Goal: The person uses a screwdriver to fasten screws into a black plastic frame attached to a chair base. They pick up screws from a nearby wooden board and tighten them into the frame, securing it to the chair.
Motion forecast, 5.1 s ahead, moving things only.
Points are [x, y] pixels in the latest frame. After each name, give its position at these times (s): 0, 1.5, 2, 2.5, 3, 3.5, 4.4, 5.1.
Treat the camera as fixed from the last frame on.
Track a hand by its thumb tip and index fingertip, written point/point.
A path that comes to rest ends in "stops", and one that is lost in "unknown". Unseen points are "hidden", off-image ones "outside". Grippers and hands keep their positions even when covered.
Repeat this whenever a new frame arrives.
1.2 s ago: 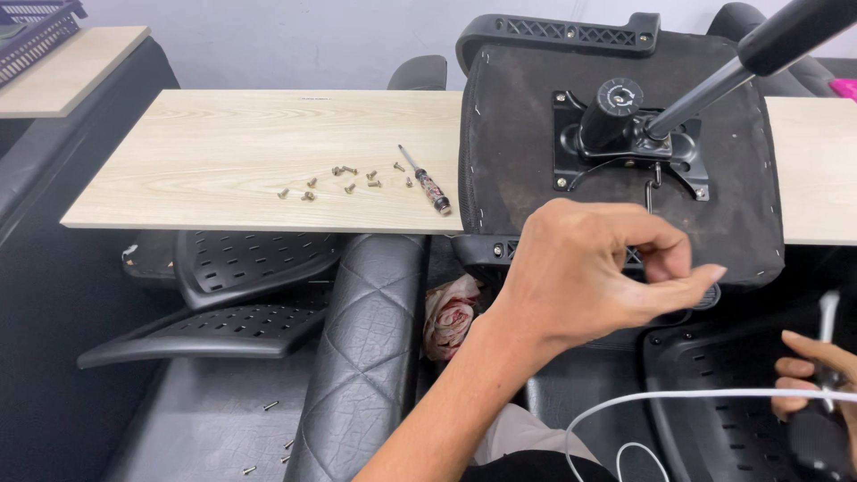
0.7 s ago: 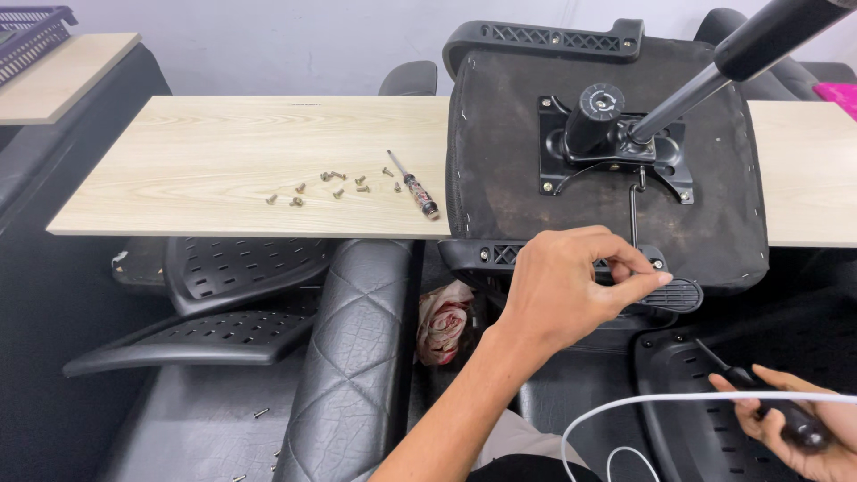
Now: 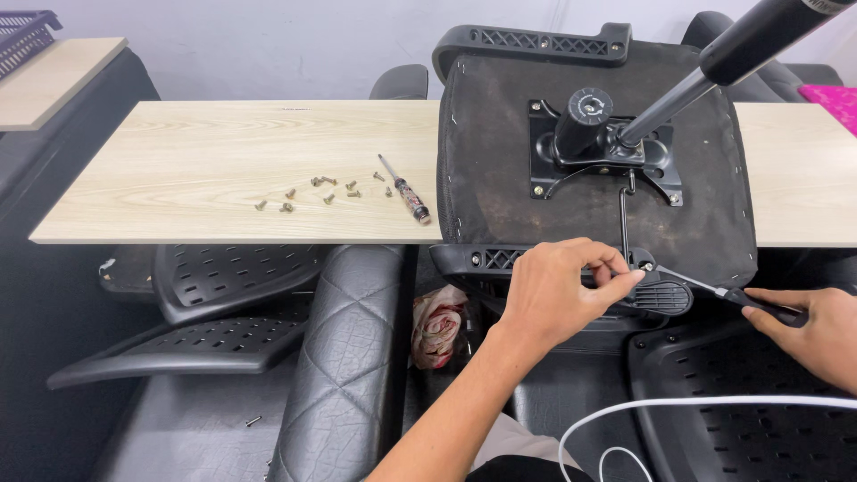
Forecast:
black-handled screwdriver: [734, 296] [713, 276] [751, 275] [731, 278] [717, 275] [721, 274] [712, 265] [717, 274]
left hand: [637, 277]/[617, 276] [628, 297]/[604, 302] [605, 294]/[592, 295] [603, 288]/[560, 304] [609, 289]/[590, 293] [633, 269]/[635, 255] [638, 264]/[632, 251] [628, 260]/[628, 254]
right hand: [747, 316]/[753, 297] [735, 287]/[736, 269] [768, 293]/[772, 269] [751, 294]/[754, 273] [740, 271]/[759, 283] [759, 294]/[747, 265] [732, 282]/[727, 258] [727, 286]/[743, 269]

